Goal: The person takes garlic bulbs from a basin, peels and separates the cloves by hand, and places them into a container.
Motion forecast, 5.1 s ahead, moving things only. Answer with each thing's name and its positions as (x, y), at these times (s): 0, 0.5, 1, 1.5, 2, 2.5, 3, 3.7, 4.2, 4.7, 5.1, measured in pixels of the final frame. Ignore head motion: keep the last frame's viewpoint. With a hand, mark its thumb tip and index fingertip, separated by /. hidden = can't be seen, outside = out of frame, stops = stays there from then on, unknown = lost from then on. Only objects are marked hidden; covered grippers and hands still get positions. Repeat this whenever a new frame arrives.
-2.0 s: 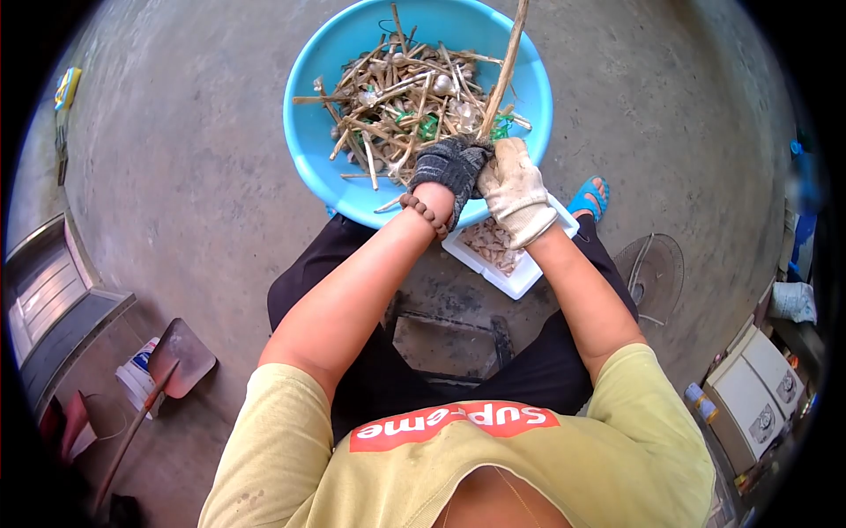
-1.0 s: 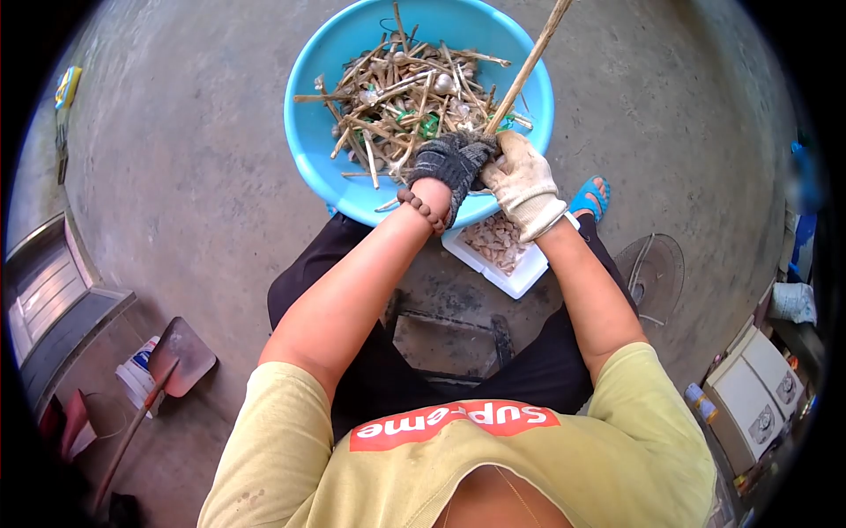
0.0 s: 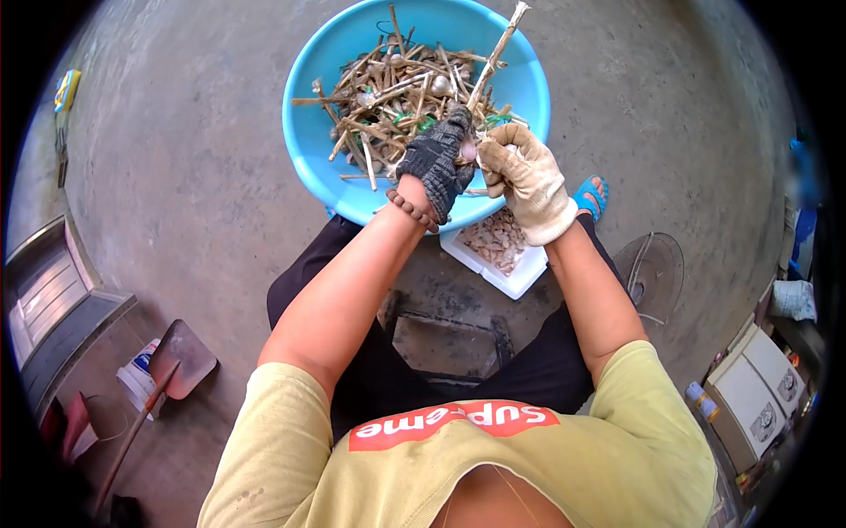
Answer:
garlic bulb with long thick dry stalk: (469, 129) (479, 126) (482, 145) (471, 126) (464, 129) (466, 136) (465, 127) (472, 138) (468, 144) (462, 133) (469, 136)
left hand: (470, 154)/(469, 128) (472, 177)/(477, 130) (467, 176)/(463, 125) (480, 185)/(473, 133) (469, 178)/(472, 141) (484, 175)/(477, 153) (482, 160)/(486, 144) (484, 159)/(478, 143) (479, 179)/(482, 165) (464, 160)/(477, 137) (487, 155)/(475, 141)
right hand: (487, 146)/(488, 144) (471, 153)/(478, 144) (467, 163)/(469, 156) (477, 164)/(481, 149) (475, 172)/(483, 156) (490, 162)/(495, 153) (487, 150)/(489, 142) (486, 170)/(493, 160) (491, 170)/(496, 160) (491, 154)/(494, 154) (497, 147)/(498, 139)

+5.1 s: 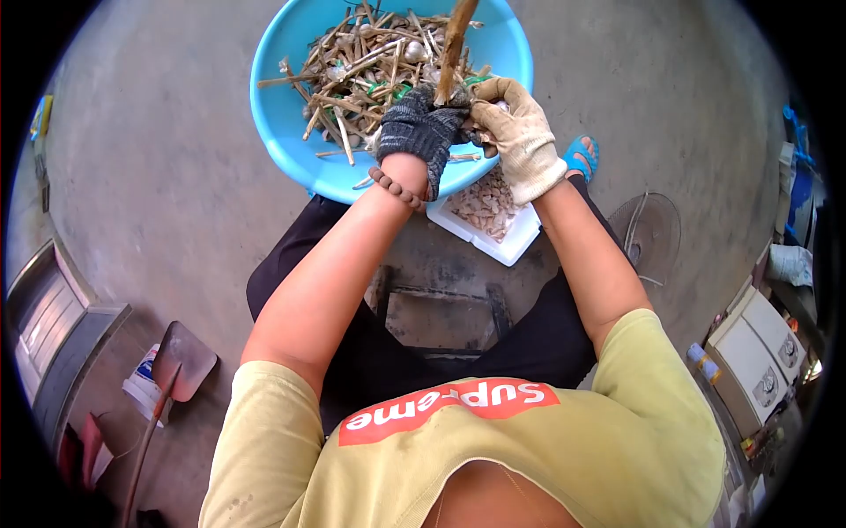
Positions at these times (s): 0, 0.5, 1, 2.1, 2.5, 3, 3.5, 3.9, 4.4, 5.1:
garlic bulb with long thick dry stalk: (444, 99) (434, 92) (397, 74) hidden hidden hidden hidden hidden hidden hidden
garlic bulb with thin dry stalk: hidden hidden hidden hidden hidden (342, 70) (438, 85) (482, 110) (468, 106) (455, 100)
left hand: (466, 117)/(452, 104) (455, 106)/(440, 97) (416, 120)/(421, 88) (358, 101)/(350, 70) (327, 88)/(316, 65) (353, 87)/(345, 70) (440, 112)/(435, 93) (477, 145)/(487, 124) (466, 152)/(478, 116) (456, 131)/(468, 112)
right hand: (476, 108)/(477, 100) (452, 121)/(451, 96) (487, 182)/(483, 172) (475, 144)/(475, 129) (461, 166)/(460, 157) (467, 109)/(459, 108) (556, 61)/(534, 56) (477, 137)/(487, 104) (461, 137)/(473, 107) (450, 131)/(461, 104)

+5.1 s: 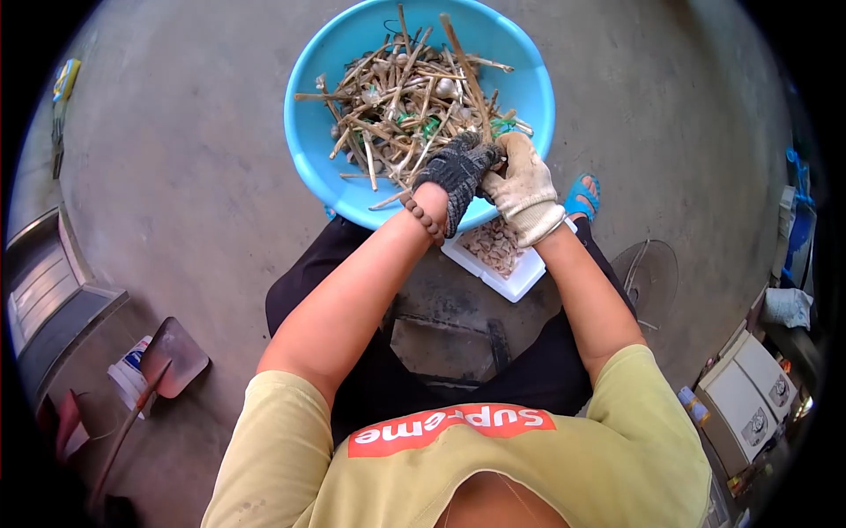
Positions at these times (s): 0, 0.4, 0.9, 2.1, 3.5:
garlic bulb with thin dry stalk: (489, 143) (483, 142) (479, 142) (481, 145) (504, 166)
left hand: (487, 173)/(500, 156) (474, 175)/(486, 148) (470, 172)/(481, 161) (465, 172)/(477, 147) (505, 196)/(510, 185)
right hand: (482, 171)/(494, 147) (477, 171)/(490, 149) (473, 170)/(483, 148) (469, 167)/(483, 147) (512, 134)/(491, 146)

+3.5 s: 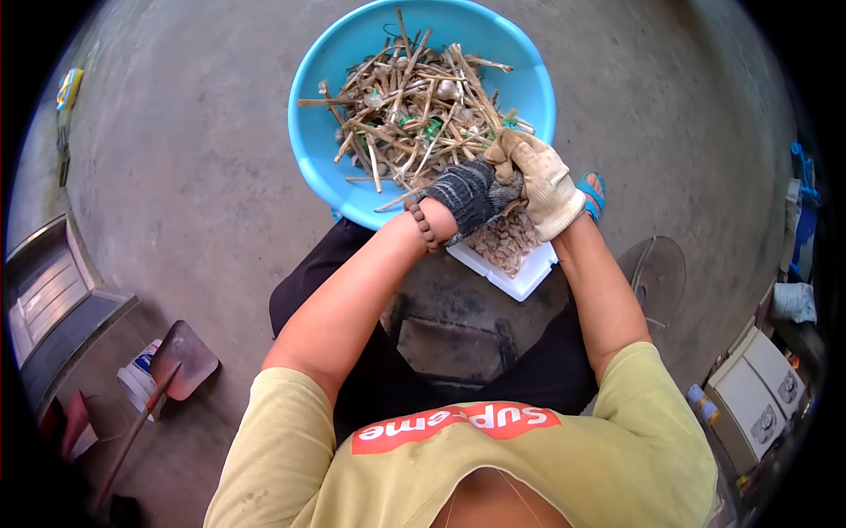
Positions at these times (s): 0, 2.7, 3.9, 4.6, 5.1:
garlic bulb with thin dry stalk: (502, 165) (480, 137) (472, 139) stops
left hand: (505, 194)/(509, 183) (484, 174)/(489, 148) (473, 159)/(467, 126) (467, 152)/(465, 128) (462, 163)/(462, 129)
right hand: (508, 132)/(489, 145) (477, 161)/(488, 136) (473, 153)/(484, 151) (472, 169)/(476, 135) (469, 172)/(474, 146)

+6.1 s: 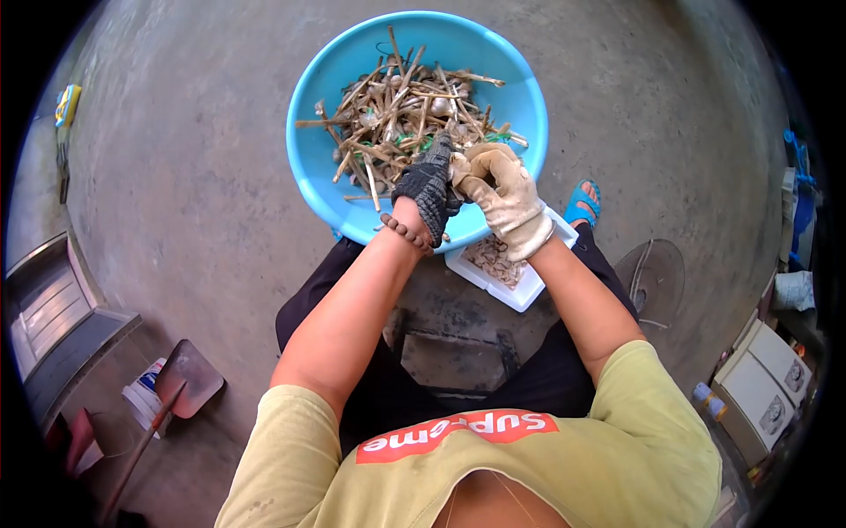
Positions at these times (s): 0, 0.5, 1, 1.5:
garlic bulb with thin dry stalk: (459, 165) (466, 163) (475, 159) (486, 164)
left hand: (461, 170)/(456, 154) (457, 147)/(457, 144) (482, 185)/(474, 143) (466, 181)/(487, 159)
right hand: (461, 176)/(476, 171) (469, 179)/(471, 149) stops

